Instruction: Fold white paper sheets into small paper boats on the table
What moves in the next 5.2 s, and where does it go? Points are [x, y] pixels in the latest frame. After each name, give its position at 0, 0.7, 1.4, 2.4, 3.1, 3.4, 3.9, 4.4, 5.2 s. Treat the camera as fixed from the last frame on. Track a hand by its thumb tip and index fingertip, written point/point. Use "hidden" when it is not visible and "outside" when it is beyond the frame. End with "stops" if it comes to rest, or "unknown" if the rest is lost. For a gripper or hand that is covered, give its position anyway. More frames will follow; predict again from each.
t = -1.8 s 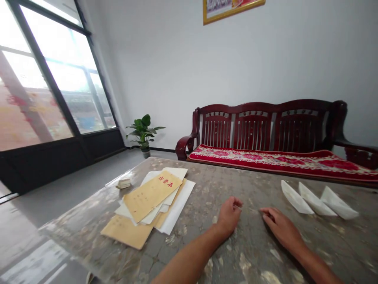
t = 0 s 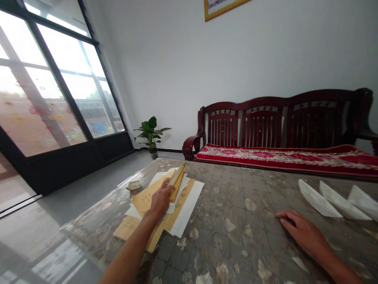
off-white paper sheet: [173, 176] [179, 173] [178, 172] [192, 189] [194, 183] [192, 185] [229, 200] [236, 203] [268, 211]
left hand: [170, 193]/[175, 189] [186, 184]/[188, 184] [192, 179]/[190, 178] [188, 163]/[188, 166] [200, 194]/[197, 194] [203, 192]/[203, 191] [238, 218]/[240, 219] [214, 194]/[212, 185] [253, 205]/[252, 200]
right hand: [281, 219]/[276, 219] [280, 220]/[275, 220] [281, 220]/[274, 220] [282, 220]/[274, 220] [282, 220]/[274, 220] [281, 220]/[275, 221] [282, 218]/[273, 217] [268, 226]/[266, 222] [255, 230]/[250, 212]

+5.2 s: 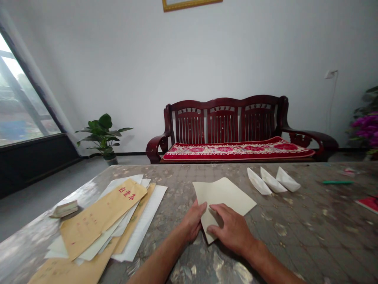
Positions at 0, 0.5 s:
left hand: [211, 202]/[211, 195] [207, 194]/[223, 196]

